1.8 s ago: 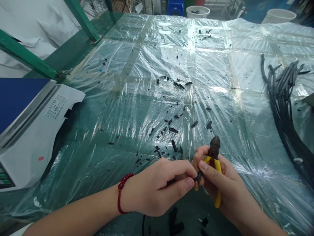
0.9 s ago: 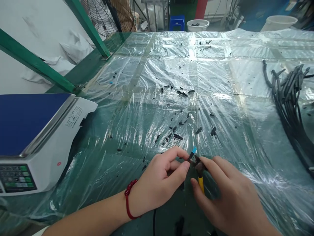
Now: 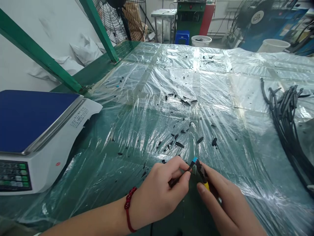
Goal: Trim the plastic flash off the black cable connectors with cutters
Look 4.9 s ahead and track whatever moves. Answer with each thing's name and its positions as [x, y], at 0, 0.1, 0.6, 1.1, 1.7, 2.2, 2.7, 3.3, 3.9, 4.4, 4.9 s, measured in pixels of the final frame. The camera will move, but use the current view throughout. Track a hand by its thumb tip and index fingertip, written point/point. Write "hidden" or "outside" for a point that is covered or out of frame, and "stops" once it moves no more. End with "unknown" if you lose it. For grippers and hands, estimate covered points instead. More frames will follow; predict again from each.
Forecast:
yellow-handled cutters: [204, 178] [204, 181] [206, 188] [208, 194] [197, 210] [221, 182] [229, 169] [204, 183] [200, 182] stops
black cable with blue-tipped connector: [191, 165] [191, 165] [200, 183] [201, 178] [183, 196] [183, 168] [183, 155] [192, 163] [194, 168] stops
left hand: [188, 174]/[187, 182] [186, 172]/[186, 180] [194, 184]/[200, 190] [196, 187]/[205, 187] [191, 187]/[185, 181] [179, 164]/[180, 161] [179, 151]/[179, 148] [186, 161]/[185, 160] [188, 166]/[189, 165] stops
right hand: [199, 188]/[192, 164] [201, 190]/[193, 166] [197, 189]/[195, 183] [199, 184]/[201, 197] [182, 203]/[189, 209] [209, 185]/[204, 176] [226, 170]/[204, 157] [208, 192]/[210, 191] [203, 188]/[202, 185] [201, 185]/[198, 179] [201, 183]/[200, 178]

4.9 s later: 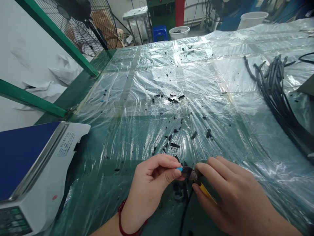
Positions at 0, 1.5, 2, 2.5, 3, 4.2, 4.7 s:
left hand: [181, 170]/[180, 170] [181, 170]/[180, 170] [181, 170]/[181, 170] [181, 170]/[181, 170] [182, 170]/[183, 172] [180, 165]/[181, 164] [178, 165]/[181, 162]

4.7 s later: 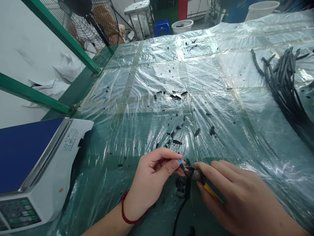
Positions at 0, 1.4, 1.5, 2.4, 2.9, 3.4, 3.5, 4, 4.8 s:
yellow-handled cutters: [202, 180] [201, 181] [201, 180] [204, 176] [204, 176] [203, 177] [205, 177] [203, 176] [208, 174]
black cable with blue-tipped connector: [185, 169] [188, 170] [188, 170] [191, 171] [191, 171] [190, 172] [191, 172] [190, 171] [188, 168]
left hand: [180, 161]/[183, 159] [181, 164]/[187, 165] [180, 165]/[187, 166] [184, 171]/[181, 167] [184, 172]/[182, 168] [183, 172]/[181, 169] [183, 172]/[182, 169] [182, 170]/[182, 168] [178, 165]/[178, 163]
right hand: [204, 185]/[196, 173] [202, 185]/[196, 179] [201, 185]/[195, 175] [200, 179]/[195, 157] [202, 179]/[195, 156] [200, 179]/[194, 154] [200, 178]/[194, 154] [200, 179]/[194, 159] [205, 178]/[200, 158]

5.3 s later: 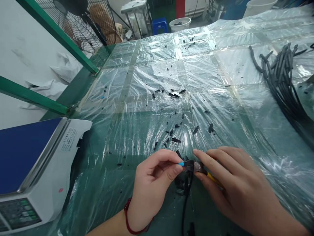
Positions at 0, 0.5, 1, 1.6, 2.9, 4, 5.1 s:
left hand: [181, 165]/[182, 164] [181, 166]/[181, 165] [181, 166]/[183, 165] [180, 165]/[181, 165] [180, 164]/[181, 165] [181, 164]/[181, 166] [188, 167]/[187, 179]
right hand: [202, 171]/[196, 154] [202, 172]/[196, 157] [202, 173]/[195, 156] [201, 174]/[195, 163] [199, 174]/[195, 165] [198, 177]/[197, 178] [197, 176]/[206, 186]

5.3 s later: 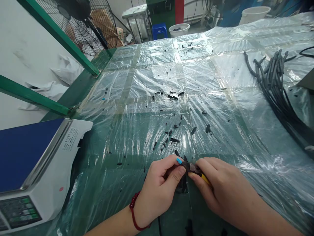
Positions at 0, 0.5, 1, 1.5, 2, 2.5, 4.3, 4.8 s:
yellow-handled cutters: [198, 172] [200, 172] [200, 170] [200, 168] [199, 171] [196, 173] [193, 161] [195, 164]
left hand: [185, 165]/[184, 177] [184, 166]/[177, 182] [182, 165]/[173, 180] [183, 164]/[178, 182] [184, 167]/[175, 184] [181, 168]/[176, 187] unknown
right hand: [194, 174]/[203, 184] [196, 175]/[207, 185] [195, 174]/[207, 183] [195, 169]/[196, 159] [195, 174]/[198, 173] [192, 178]/[207, 194] [192, 158]/[191, 149] unknown

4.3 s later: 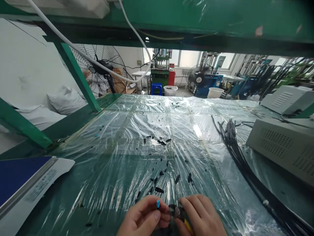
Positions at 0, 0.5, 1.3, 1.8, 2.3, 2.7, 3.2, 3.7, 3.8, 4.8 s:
yellow-handled cutters: [182, 218] [184, 223] [187, 231] [188, 230] [188, 231] [188, 230] [188, 233] [189, 235] [189, 233] [189, 231]
black cable with blue-tipped connector: hidden hidden [173, 219] [174, 221] [174, 222] [174, 221] [174, 225] [175, 228] [175, 225] [175, 224]

